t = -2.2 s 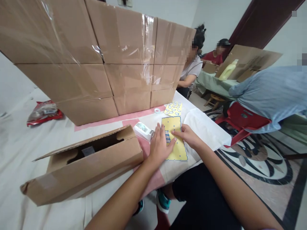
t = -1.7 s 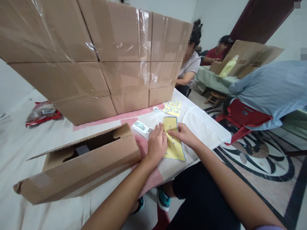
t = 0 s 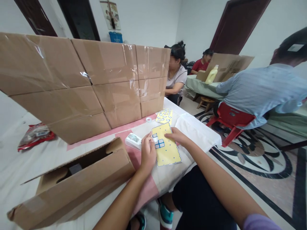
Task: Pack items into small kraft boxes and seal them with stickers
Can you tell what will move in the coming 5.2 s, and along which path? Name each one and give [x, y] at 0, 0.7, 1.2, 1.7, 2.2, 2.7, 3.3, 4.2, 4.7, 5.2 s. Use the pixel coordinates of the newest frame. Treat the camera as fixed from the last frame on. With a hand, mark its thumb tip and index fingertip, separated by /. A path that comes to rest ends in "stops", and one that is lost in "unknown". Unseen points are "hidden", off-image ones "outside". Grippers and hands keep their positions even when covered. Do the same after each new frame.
small kraft box: [74, 185] [74, 185] [99, 180] [105, 176] [101, 176] [103, 172] [105, 174] [101, 178] [99, 177] [97, 177]
small blue-edged sticker: [154, 136] [155, 129] [142, 138] [121, 153] [122, 151] [128, 151] [130, 156] [131, 159] [130, 162] hidden
left hand: [152, 140]/[154, 136] [154, 163]/[158, 163] [72, 174]/[61, 158] [88, 164]/[84, 151] [87, 181]/[91, 171] [85, 181]/[90, 166] stops
right hand: [165, 135]/[164, 133] [156, 130]/[159, 133] [125, 146]/[115, 135] [124, 156]/[114, 152] [127, 152]/[120, 152] [134, 150]/[129, 151] [138, 160]/[130, 161] [135, 170]/[127, 163] [129, 177]/[124, 166] [131, 173]/[121, 163]

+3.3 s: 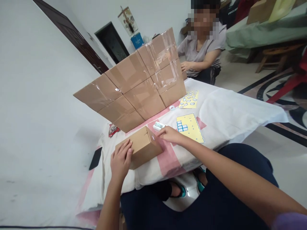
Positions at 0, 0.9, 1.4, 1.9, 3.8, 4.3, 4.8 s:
small kraft box: [140, 147] [138, 149] [138, 149] [138, 149] [231, 95] [197, 77] [195, 75]
small blue-edged sticker: [153, 137] [154, 139] [152, 140] hidden hidden hidden [198, 77]
right hand: [159, 139]/[154, 140] [156, 145]/[152, 141] [152, 149]/[148, 143] [155, 148]/[149, 141] [236, 102]/[249, 87] [196, 82]/[203, 73] [167, 103]/[167, 101]

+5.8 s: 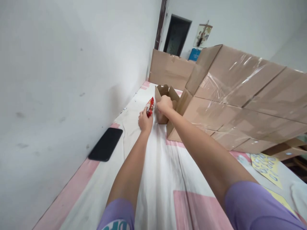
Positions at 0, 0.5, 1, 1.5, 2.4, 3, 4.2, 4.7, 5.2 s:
small kraft box: [181, 109] [190, 107] hidden hidden hidden hidden outside outside outside
red snack packet: [150, 107] [144, 129] outside hidden outside outside hidden hidden hidden
left hand: [150, 114]/[146, 108] [160, 153]/[149, 127] outside unknown

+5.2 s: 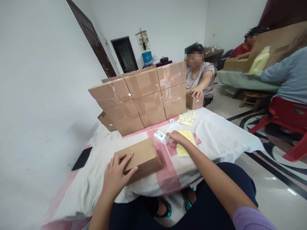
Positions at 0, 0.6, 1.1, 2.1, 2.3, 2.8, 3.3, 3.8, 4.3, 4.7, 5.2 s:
small kraft box: [139, 161] [139, 160] [139, 161] [139, 161] [143, 162] [145, 159] [138, 162] [138, 162] [139, 161] [143, 158] [137, 157]
piece of clear tape: hidden hidden hidden [168, 140] [163, 140] [147, 151] [129, 155] [135, 151] hidden hidden hidden
left hand: [134, 166]/[132, 154] [133, 164]/[132, 153] [134, 165]/[132, 153] [134, 164]/[132, 152] [140, 156]/[135, 143] [141, 152]/[140, 154] [128, 150]/[125, 155] [135, 148]/[133, 152] [136, 149]/[135, 144] [138, 148]/[137, 139] [196, 167]/[190, 151]
right hand: [165, 136]/[168, 137] [166, 137]/[168, 139] [167, 139]/[170, 135] [168, 139]/[172, 134] [164, 142]/[169, 138] [153, 152]/[150, 144] [148, 151]/[140, 146] [147, 152]/[141, 147] [147, 152]/[141, 148] [172, 131]/[172, 125] [188, 136]/[190, 136]

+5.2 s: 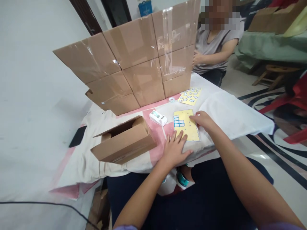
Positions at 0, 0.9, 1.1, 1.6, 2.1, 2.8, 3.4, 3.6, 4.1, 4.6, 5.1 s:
yellow sticker sheet: [186, 125] [182, 121] [184, 124] [185, 133] [182, 136] [189, 126] [194, 120] stops
small blue-edged sticker: hidden hidden hidden hidden hidden [160, 127] [141, 145] [141, 144] [140, 124] hidden hidden
left hand: [193, 151]/[188, 135] [177, 124]/[174, 113] [176, 125]/[175, 116] [172, 127]/[175, 120] [171, 131]/[170, 125] [164, 133]/[162, 132] [137, 147]/[141, 151] [138, 146]/[143, 149] [112, 137]/[115, 134] [116, 129]/[117, 129] [117, 131]/[120, 129]
right hand: [188, 118]/[191, 118] [179, 123]/[179, 125] [179, 125]/[178, 124] [179, 128]/[178, 126] [177, 131]/[177, 130] unknown

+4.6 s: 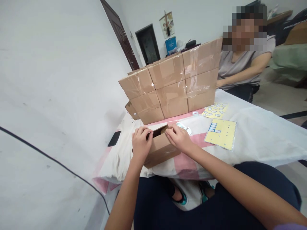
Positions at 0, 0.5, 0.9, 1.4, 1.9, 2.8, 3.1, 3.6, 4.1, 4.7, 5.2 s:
small blue-edged sticker: hidden hidden hidden hidden hidden hidden hidden [182, 136] [173, 140] [176, 146] hidden
left hand: [152, 133]/[152, 133] [152, 134]/[154, 134] [156, 140]/[157, 140] [163, 146]/[160, 143] [164, 149]/[161, 144] [165, 148]/[160, 139] [163, 147]/[161, 140] [160, 150]/[157, 142] stops
right hand: [168, 132]/[167, 134] [167, 136]/[165, 137] [166, 136]/[168, 138] [167, 136]/[168, 139] [167, 136]/[167, 136] [167, 136]/[165, 137] [170, 135]/[168, 135] [182, 137]/[182, 138] [175, 141]/[172, 140] [177, 146]/[173, 145] [177, 150]/[171, 141]

